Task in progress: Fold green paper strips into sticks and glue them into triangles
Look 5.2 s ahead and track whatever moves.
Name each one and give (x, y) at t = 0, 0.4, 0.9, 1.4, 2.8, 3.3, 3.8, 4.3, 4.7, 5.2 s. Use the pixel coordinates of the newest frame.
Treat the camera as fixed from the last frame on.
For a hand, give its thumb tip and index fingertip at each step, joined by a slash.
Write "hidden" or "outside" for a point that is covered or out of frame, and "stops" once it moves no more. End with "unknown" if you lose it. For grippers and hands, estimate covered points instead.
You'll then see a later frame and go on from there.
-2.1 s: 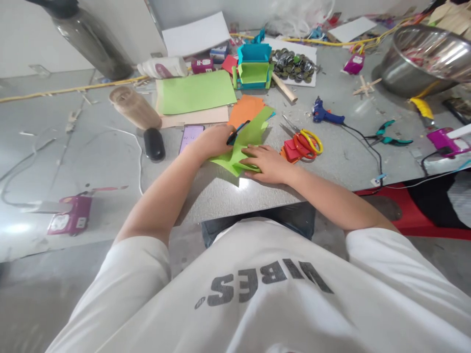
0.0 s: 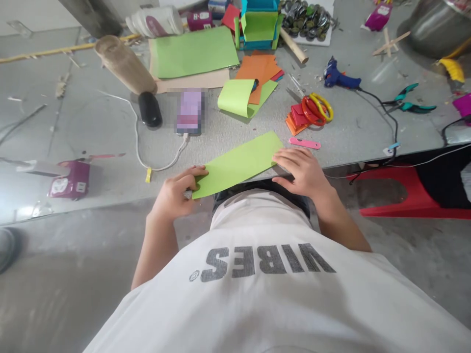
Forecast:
green paper strip: (238, 165) (238, 167) (239, 162) (241, 161) (242, 162) (242, 161) (242, 160) (243, 158) (244, 157) (239, 153)
left hand: (195, 194)/(189, 195) (204, 189)/(200, 192) (226, 179)/(221, 186) (215, 175)/(213, 180) (201, 178)/(193, 184) (193, 179)/(202, 181) (220, 197)/(216, 178) (226, 191)/(218, 173) (224, 190)/(217, 172) (232, 189)/(222, 171)
right hand: (271, 177)/(268, 163) (274, 175)/(268, 175) (276, 173)/(274, 177) (278, 167)/(280, 173) (274, 165)/(284, 172) (272, 165)/(284, 172) (274, 165)/(286, 172) (279, 161)/(280, 164) (230, 202)/(213, 193) (235, 195)/(222, 175)

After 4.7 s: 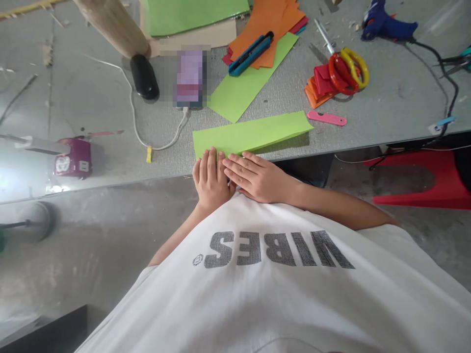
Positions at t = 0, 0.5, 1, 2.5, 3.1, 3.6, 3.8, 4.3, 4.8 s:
left hand: (229, 172)/(222, 153) (239, 171)/(228, 151) (238, 173)/(225, 153) (243, 157)/(239, 163) (249, 156)/(256, 136) (248, 158)/(258, 135) (249, 157)/(258, 135) (250, 157)/(258, 135) (252, 155)/(266, 137)
right hand: (235, 185)/(217, 175) (241, 178)/(227, 156) (262, 167)/(262, 137) (291, 145)/(288, 144) (275, 151)/(264, 151) (260, 175)/(256, 155) (264, 174)/(261, 155) (278, 160)/(273, 146) (280, 156)/(272, 149)

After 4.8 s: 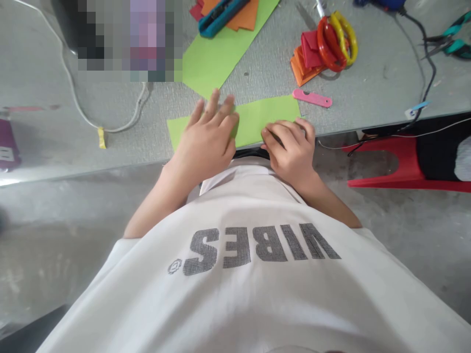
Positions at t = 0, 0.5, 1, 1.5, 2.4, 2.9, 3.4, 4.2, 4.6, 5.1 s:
left hand: (233, 140)/(248, 119) (255, 132)/(271, 113) (259, 130)/(270, 114) (258, 133)/(269, 113) (267, 177)/(283, 160) (254, 169)/(261, 147) (238, 167)/(237, 140) (224, 151)/(229, 149) (218, 144)/(222, 155) (196, 141)/(199, 146)
right hand: (264, 141)/(256, 134) (262, 144)/(258, 128) (263, 145)/(260, 132) (267, 143)/(273, 134) (270, 149)/(264, 134) (263, 152)/(262, 134) (265, 150)/(262, 135) (264, 144)/(253, 145) (266, 143)/(257, 148) (268, 134)/(262, 142)

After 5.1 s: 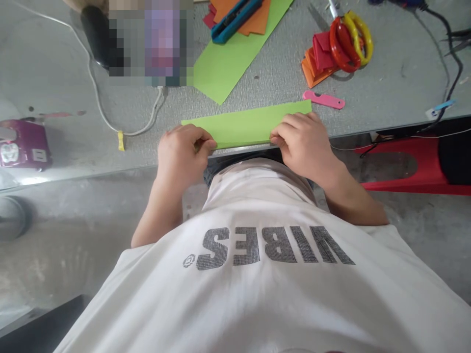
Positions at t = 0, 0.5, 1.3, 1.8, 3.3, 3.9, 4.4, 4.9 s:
green paper strip: (247, 127) (247, 126) (252, 127) (255, 131) (248, 125) (247, 125) stops
left hand: (206, 143)/(209, 148) (199, 143)/(206, 141) (196, 145)/(206, 144) (201, 150)/(209, 155) (232, 145)/(236, 146) (234, 144)/(231, 139) (219, 141)/(207, 146) (198, 146)/(198, 154)
right hand: (277, 136)/(271, 144) (280, 125)/(289, 136) (294, 125)/(303, 136) (296, 138)/(301, 143) (260, 139)/(258, 147) (258, 137)/(258, 143) (256, 136)/(259, 141) (261, 137)/(265, 143)

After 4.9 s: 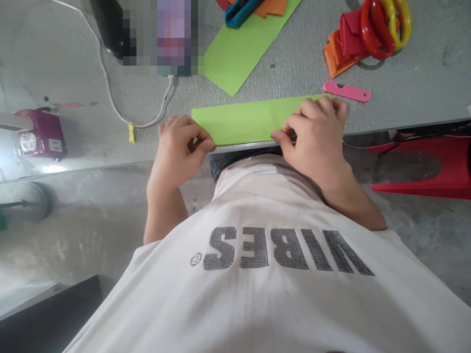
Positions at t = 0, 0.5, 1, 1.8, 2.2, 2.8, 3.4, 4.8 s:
left hand: (208, 140)/(207, 149) (207, 142)/(196, 147) (202, 137)/(190, 147) (219, 145)/(239, 144) (272, 136)/(272, 136) (274, 131)/(278, 118) (275, 135)/(292, 103) (241, 155)/(247, 137)
right hand: (273, 132)/(277, 139) (283, 130)/(286, 140) (308, 129)/(311, 138) (312, 131)/(314, 138) (310, 127)/(312, 131) (315, 122)/(316, 124) (286, 153)/(282, 137) (303, 143)/(301, 137)

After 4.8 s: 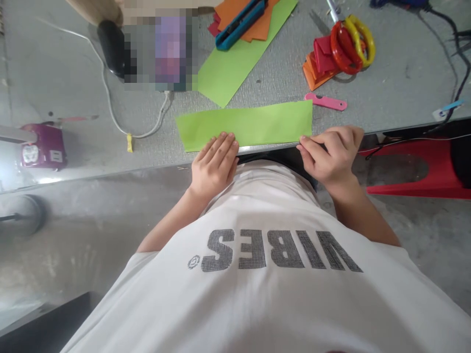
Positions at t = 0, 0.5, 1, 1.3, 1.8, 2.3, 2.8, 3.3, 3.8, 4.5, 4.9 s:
green paper strip: (246, 126) (247, 128) (246, 132) (244, 129) (246, 130) (247, 130) (246, 131) (249, 132) (254, 131) stops
left hand: (234, 161)/(240, 144) (208, 159)/(204, 153) (203, 158)/(202, 160) (200, 152)/(201, 160) (191, 149)/(192, 155) (193, 150)/(196, 157) (199, 151)/(197, 159) (198, 151)/(198, 151) stops
right hand: (292, 148)/(291, 143) (295, 140)/(296, 149) (297, 137)/(297, 149) (298, 134)/(299, 144) (290, 136)/(287, 142) (242, 143)/(242, 152) (243, 142)/(246, 147) (248, 138)/(253, 145) (267, 136)/(267, 142) (298, 129)/(297, 139) (311, 127)/(313, 138)

